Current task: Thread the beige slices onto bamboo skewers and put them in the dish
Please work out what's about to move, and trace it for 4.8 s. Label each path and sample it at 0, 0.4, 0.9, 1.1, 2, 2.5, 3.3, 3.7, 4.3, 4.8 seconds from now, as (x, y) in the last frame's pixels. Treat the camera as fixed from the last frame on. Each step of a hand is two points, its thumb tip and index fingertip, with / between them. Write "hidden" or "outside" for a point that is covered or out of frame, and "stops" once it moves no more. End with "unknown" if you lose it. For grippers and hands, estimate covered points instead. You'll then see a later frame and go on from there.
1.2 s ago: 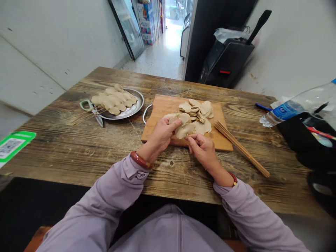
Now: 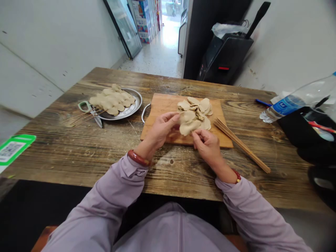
bamboo skewer: (190, 123) (193, 112) (190, 118) (190, 119) (193, 117) (178, 128) (177, 129) (177, 128) stops
beige slice: (190, 127) (198, 122) (193, 125) (192, 126) (196, 124) (183, 135) stops
beige slice: (187, 117) (195, 112) (188, 116) (187, 117) (191, 115) (176, 126) (175, 127) (175, 127) stops
beige slice: hidden (174, 116) (175, 115) (173, 116) (171, 113) (160, 105) (158, 105) (159, 106) (160, 107) (162, 107)
left hand: (183, 115)/(182, 117) (168, 115)/(168, 114) (168, 117)/(169, 115) (167, 115)/(169, 115) (166, 110)/(165, 110) (160, 106)/(156, 103) (160, 105)/(156, 103) (162, 107)/(159, 105) stops
right hand: (193, 133)/(193, 139) (201, 128)/(200, 133) (196, 132)/(195, 137) (195, 132)/(195, 138) (196, 130)/(197, 136) (187, 142)/(186, 146) stops

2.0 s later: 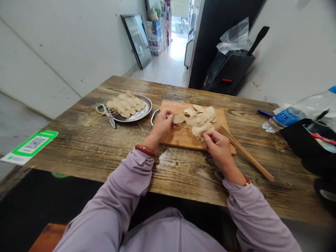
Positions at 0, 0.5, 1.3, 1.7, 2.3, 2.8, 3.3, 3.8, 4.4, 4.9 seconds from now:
bamboo skewer: (199, 122) (184, 131) (183, 132) (183, 132) (184, 131) stops
beige slice: (202, 129) (189, 138) stops
beige slice: (197, 120) (183, 130) (182, 131) (182, 130) stops
beige slice: (178, 118) (169, 110) (168, 110) (169, 111) (170, 112) (172, 111) (171, 112) (170, 114) (173, 114) (174, 113)
left hand: (174, 115)/(174, 115) (170, 111)/(166, 108) (170, 110)/(166, 108) (172, 112)/(169, 110) (173, 113)/(171, 112) (173, 114)/(170, 112) (170, 113)/(168, 113) (169, 113)/(167, 115) (173, 114)/(170, 116) (172, 113)/(171, 116)
right hand: (202, 134)/(202, 140) (193, 145)/(191, 149) (192, 145)/(190, 149) (192, 145)/(190, 149) (192, 145)/(190, 149) stops

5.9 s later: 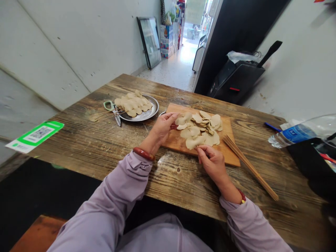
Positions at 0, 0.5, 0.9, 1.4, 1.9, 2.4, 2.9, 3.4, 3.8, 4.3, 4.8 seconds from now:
bamboo skewer: (191, 134) (190, 134) (189, 134) (189, 134) (190, 135) (190, 134) (191, 135) (195, 131) (197, 129) (193, 127) (190, 126)
beige slice: (195, 142) (194, 142) (192, 143) (192, 143) (193, 142) (193, 142) (194, 143) (198, 138) (199, 137) (197, 133) (193, 130)
beige slice: (190, 132) (189, 132) (188, 133) (188, 133) (189, 133) (189, 132) (190, 133) (195, 129) (197, 128) (191, 123) (187, 120)
beige slice: (183, 119) (184, 118) (182, 119) (183, 120) (185, 122) (185, 123) (186, 124) (190, 120) (193, 118) (190, 115) (184, 111)
left hand: (182, 114)/(180, 119) (186, 118)/(184, 119) (184, 117)/(184, 118) (187, 118)/(186, 121) (190, 122)/(189, 125) (191, 122)/(188, 122) (193, 124)/(190, 125) (195, 127)/(192, 124) (195, 123)/(193, 126) (200, 132)/(197, 128) (195, 122)/(193, 122)

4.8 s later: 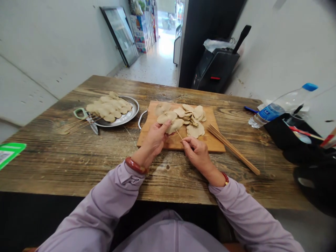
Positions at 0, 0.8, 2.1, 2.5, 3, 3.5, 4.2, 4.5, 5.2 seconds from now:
bamboo skewer: (172, 122) (175, 125) (171, 130) (172, 130) (174, 130) (180, 123) (194, 109) (197, 109) (173, 128)
beige slice: (175, 126) (179, 130) (176, 137) (177, 138) (178, 138) (184, 130) (199, 121) (200, 120) (181, 136)
beige slice: (167, 117) (171, 121) (170, 128) (170, 129) (172, 129) (178, 122) (194, 111) (197, 111) (173, 128)
beige slice: (163, 109) (167, 112) (163, 116) (162, 116) (166, 120) (173, 114) (192, 100) (194, 100) (165, 119)
small beige slice: hidden hidden hidden hidden hidden (165, 123) (170, 121) (169, 122) (152, 112)
left hand: (175, 118)/(174, 118) (178, 123)/(178, 122) (161, 110)/(160, 114) (165, 114)/(162, 116) (170, 118)/(167, 120) (159, 111)/(160, 116) (164, 124)/(163, 123) (163, 125)/(165, 119) (154, 114)/(152, 112)
right hand: (183, 141)/(181, 145) (183, 142)/(182, 148) (182, 145)/(182, 151) (182, 146)/(182, 152) (183, 145)/(182, 150) (189, 140)/(188, 144) (201, 130)/(198, 133) (202, 129)/(199, 133) (186, 144)/(185, 148)

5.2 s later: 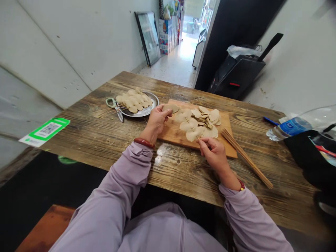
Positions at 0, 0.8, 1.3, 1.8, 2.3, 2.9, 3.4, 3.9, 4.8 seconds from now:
bamboo skewer: (189, 126) (225, 108) (223, 109) (204, 115) (188, 127) (186, 127) (182, 131) stops
beige slice: (195, 134) (225, 120) (223, 120) (208, 126) (195, 135) (192, 136) (189, 139) stops
beige slice: (188, 125) (224, 110) (222, 110) (203, 115) (189, 126) (186, 128) (182, 131) stops
beige slice: (183, 116) (225, 98) (223, 99) (200, 105) (183, 118) (180, 120) (176, 123) stops
small beige slice: (171, 109) (184, 125) (182, 125) (182, 125) hidden hidden hidden hidden hidden
beige slice: hidden (196, 112) (198, 108) (181, 110) (166, 109) (166, 105) (167, 108) stops
left hand: (173, 111)/(171, 108) (183, 120)/(184, 118) (197, 113)/(197, 115) (176, 111)/(175, 108) (167, 111)/(161, 109) (164, 108)/(163, 105) stops
right hand: (199, 142)/(197, 146) (224, 130)/(220, 129) (224, 129)/(218, 129) (210, 134)/(207, 136) (198, 144)/(195, 146) (196, 145)/(193, 146) (194, 147)/(191, 148) stops

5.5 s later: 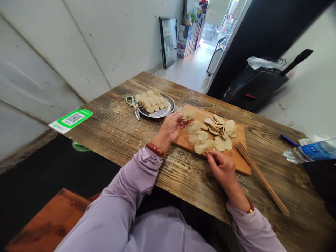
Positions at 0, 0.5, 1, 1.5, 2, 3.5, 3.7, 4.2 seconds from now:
bamboo skewer: (198, 137) (199, 136) (198, 136) (195, 136) (196, 136) (199, 134) (203, 129) (194, 123)
beige slice: (204, 146) (205, 146) (204, 147) (200, 147) (200, 147) (203, 143) (206, 139) (194, 133)
beige slice: (198, 137) (199, 138) (198, 138) (196, 137) (196, 137) (198, 134) (202, 130) (197, 124)
beige slice: (194, 127) (194, 128) (195, 128) (192, 128) (193, 128) (195, 126) (200, 120) (191, 112)
beige slice: (189, 115) (190, 118) (191, 117) (191, 116) (193, 116) (195, 119) (200, 113) (192, 107)
left hand: (184, 114)/(186, 113) (187, 116)/(189, 115) (188, 116)/(187, 114) (189, 114)/(187, 112) (192, 115)/(190, 114) (194, 112)/(194, 116) (188, 109)/(195, 115) (198, 118)/(198, 113)
right hand: (209, 155)/(205, 155) (209, 155)/(206, 155) (207, 155)/(204, 155) (203, 156)/(200, 158) (201, 156)/(200, 159) (205, 152)/(203, 153) (208, 147)/(205, 148) (195, 141)/(192, 141)

